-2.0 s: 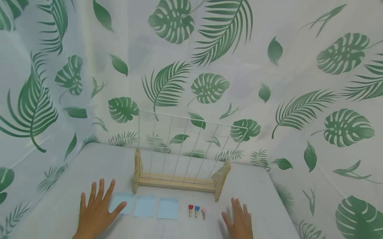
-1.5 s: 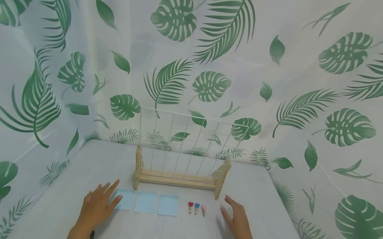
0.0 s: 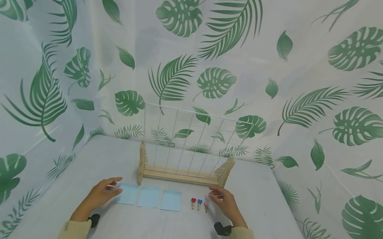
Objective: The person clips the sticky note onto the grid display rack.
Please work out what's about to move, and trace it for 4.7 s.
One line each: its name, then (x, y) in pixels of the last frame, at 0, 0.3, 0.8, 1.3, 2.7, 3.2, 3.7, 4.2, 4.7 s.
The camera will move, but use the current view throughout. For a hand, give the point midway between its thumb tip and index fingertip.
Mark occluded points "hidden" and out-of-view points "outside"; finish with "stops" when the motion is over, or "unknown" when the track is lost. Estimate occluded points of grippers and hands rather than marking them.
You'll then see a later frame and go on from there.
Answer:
light blue sticky note: (127, 195) (127, 195) (127, 195) (127, 195) hidden (123, 190) (125, 184) (129, 181) (132, 179)
red heart clothespin: (193, 202) (193, 202) (193, 202) (193, 202) (193, 196) (196, 189) (197, 184) (198, 182) (199, 180)
right hand: (215, 192) (211, 191) (205, 194) (200, 197) (200, 193) (202, 187) (203, 183) (205, 180) (206, 177)

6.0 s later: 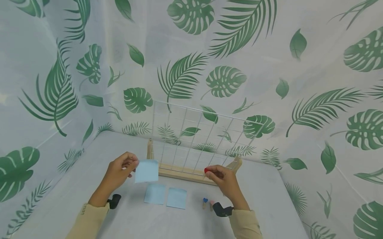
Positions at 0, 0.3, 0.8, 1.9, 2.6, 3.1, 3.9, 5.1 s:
light blue sticky note: (147, 171) (148, 170) (152, 168) (154, 165) (156, 163) (160, 161) (163, 157) (165, 150)
red heart clothespin: (206, 173) (206, 170) (206, 167) (204, 163) (202, 161) (200, 160) (196, 156) (193, 149)
left hand: (145, 161) (147, 159) (151, 157) (153, 153) (156, 150) (159, 148) (163, 144) (165, 138)
right hand: (212, 172) (212, 169) (212, 167) (211, 161) (209, 158) (208, 158) (204, 154) (201, 148)

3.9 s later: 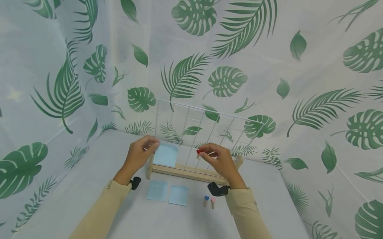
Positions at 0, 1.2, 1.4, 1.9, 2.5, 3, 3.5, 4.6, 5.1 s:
light blue sticky note: (166, 155) (168, 148) (168, 147) (171, 144) (173, 141) (174, 139) (175, 136) (176, 131) (176, 129)
red heart clothespin: (198, 153) (195, 147) (194, 146) (193, 142) (193, 138) (192, 135) (190, 131) (187, 124) (185, 121)
left hand: (166, 142) (168, 136) (168, 135) (170, 133) (172, 130) (173, 127) (174, 125) (175, 119) (175, 117)
right hand: (206, 152) (203, 146) (203, 144) (201, 140) (201, 136) (200, 133) (198, 129) (194, 122) (193, 119)

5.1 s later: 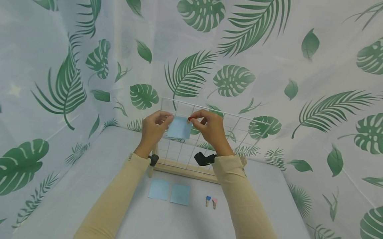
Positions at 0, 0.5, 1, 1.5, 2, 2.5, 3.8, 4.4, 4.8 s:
red heart clothespin: (189, 120) (187, 115) (184, 114) stops
left hand: (179, 116) (179, 115) (180, 114) (179, 115) (178, 118) (176, 124) (176, 141) (176, 145) (175, 147)
right hand: (198, 118) (197, 111) (192, 111) (199, 113) (201, 118) (203, 126) (213, 143) (215, 148) (216, 151)

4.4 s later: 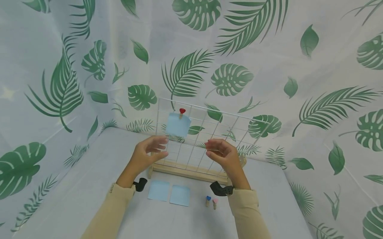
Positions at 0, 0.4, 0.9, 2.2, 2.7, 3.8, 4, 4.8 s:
left hand: (174, 146) (173, 148) (172, 151) (170, 161) (168, 164) (165, 171) (165, 172) (164, 177)
right hand: (214, 148) (215, 151) (216, 155) (220, 169) (220, 173) (220, 181) (220, 183) (218, 188)

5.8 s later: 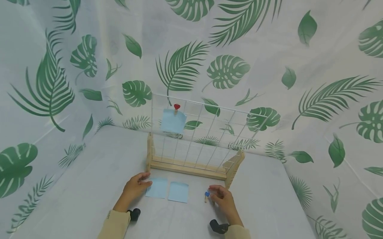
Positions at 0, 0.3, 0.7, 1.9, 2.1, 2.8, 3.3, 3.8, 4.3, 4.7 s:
light blue sticky note: (157, 188) (157, 188) (157, 188) (156, 189) (157, 189) (156, 183) (162, 181) (168, 177) (171, 175) (173, 174)
blue heart clothespin: (206, 197) (206, 197) (207, 196) (209, 195) (210, 194) (215, 188) (218, 183) (220, 179) (221, 175) (220, 171)
left hand: (158, 177) (157, 179) (157, 180) (155, 182) (155, 181) (155, 176) (161, 173) (166, 168) (169, 166) (173, 165)
right hand: (216, 191) (214, 192) (213, 192) (215, 194) (216, 193) (220, 187) (223, 181) (224, 176) (224, 173) (225, 170)

